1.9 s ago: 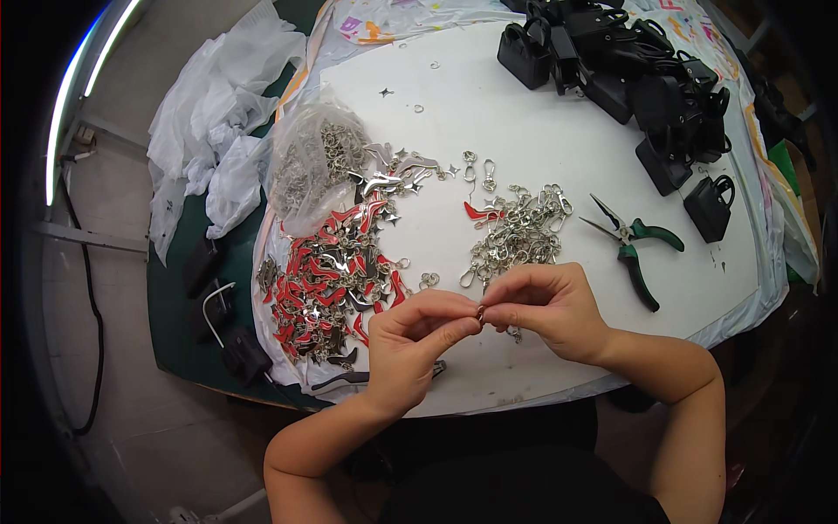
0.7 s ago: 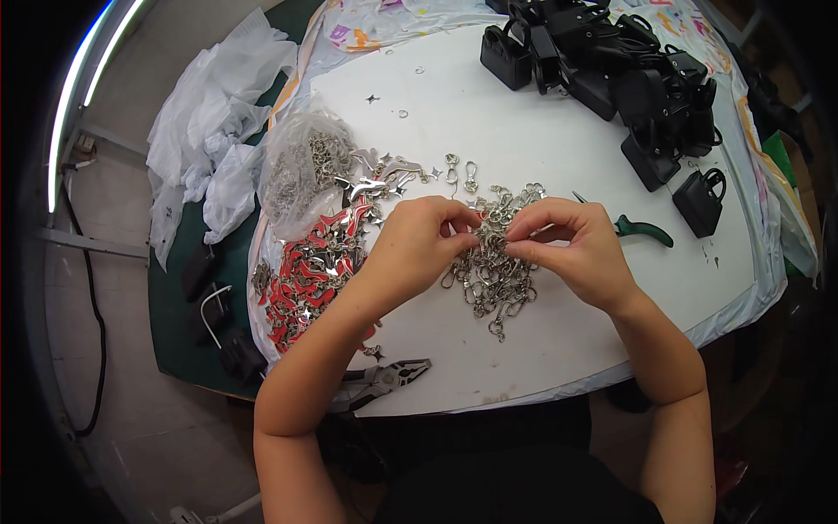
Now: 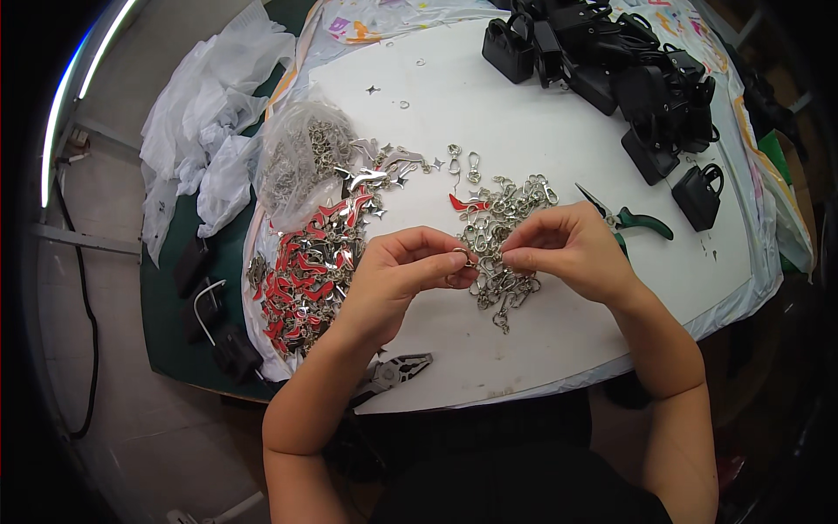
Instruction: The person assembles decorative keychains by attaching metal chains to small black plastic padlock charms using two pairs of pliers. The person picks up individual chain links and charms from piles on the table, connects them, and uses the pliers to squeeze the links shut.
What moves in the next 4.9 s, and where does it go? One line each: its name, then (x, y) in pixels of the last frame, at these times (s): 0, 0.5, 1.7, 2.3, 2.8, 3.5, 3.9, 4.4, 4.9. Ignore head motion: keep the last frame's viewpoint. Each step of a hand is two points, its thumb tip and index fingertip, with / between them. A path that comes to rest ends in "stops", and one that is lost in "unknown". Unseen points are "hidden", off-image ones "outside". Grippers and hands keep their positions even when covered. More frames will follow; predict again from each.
black miniature handbag charm: (507, 51) (507, 51) (507, 51) (507, 51) (507, 51) (507, 51) (507, 51) (496, 52) (459, 218)
silver keychain clasp with chain: hidden hidden hidden (486, 267) (489, 277) (504, 280) (550, 215) (589, 154) (540, 217)
small silver jump ring: (465, 257) (467, 257) (457, 245) (465, 258) (475, 278) (501, 281) (529, 225) (590, 140) (537, 208)
left hand: (457, 256)/(464, 251) (462, 259)/(468, 252) (448, 248)/(456, 241) (461, 260)/(470, 252) (461, 285)/(471, 271) (492, 292)/(494, 281) (521, 229)/(519, 228) (509, 48)/(488, 50) (472, 192)/(455, 156)
right hand: (510, 265)/(505, 255) (512, 259)/(504, 258) (502, 269)/(512, 266) (500, 263)/(489, 260) (498, 260)/(499, 255) (517, 287)/(516, 277) (536, 233)/(544, 217) (602, 146)/(600, 142) (550, 213)/(543, 204)

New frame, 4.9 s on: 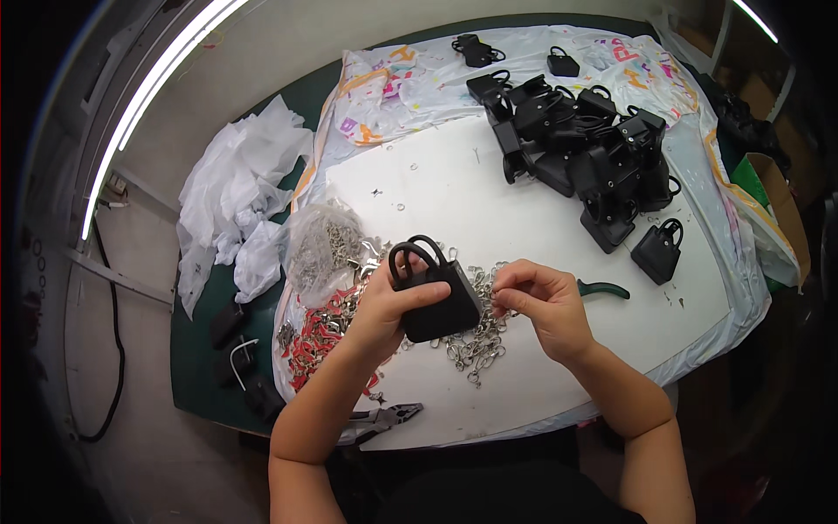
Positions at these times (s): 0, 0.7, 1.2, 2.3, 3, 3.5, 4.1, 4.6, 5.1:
black miniature handbag charm: (439, 300) (441, 362) (450, 355) (425, 416) (424, 418) (436, 415) (412, 424) stops
grey-handled combination pliers: (382, 419) (382, 419) (381, 415) (384, 436) (383, 438) (373, 437) (363, 438) stops
green-handled needle-nose pliers: (584, 288) (584, 288) (584, 288) (584, 288) (584, 288) (584, 288) (495, 426) stops
silver keychain clasp with chain: (495, 297) hidden hidden hidden hidden (461, 424) (446, 425) (432, 427) (435, 415)
small silver jump ring: (492, 291) (474, 348) hidden (443, 432) (440, 434) (442, 431) (419, 436) stops
left hand: (444, 282)/(435, 254) (461, 378)/(443, 302) (411, 427)/(382, 395) (367, 457)/(347, 445) (362, 459)/(344, 444) (361, 452)/(340, 438) (351, 445)/(343, 415) (340, 448)/(330, 413) (340, 446)/(330, 410)
right hand: (503, 294)/(497, 287) (478, 358)/(476, 347) (469, 369)/(471, 361) (442, 433)/(443, 425) (440, 439)/(444, 429) (582, 320)/(602, 266) (514, 445)/(500, 386) (510, 464)/(497, 409) (512, 461)/(502, 406)

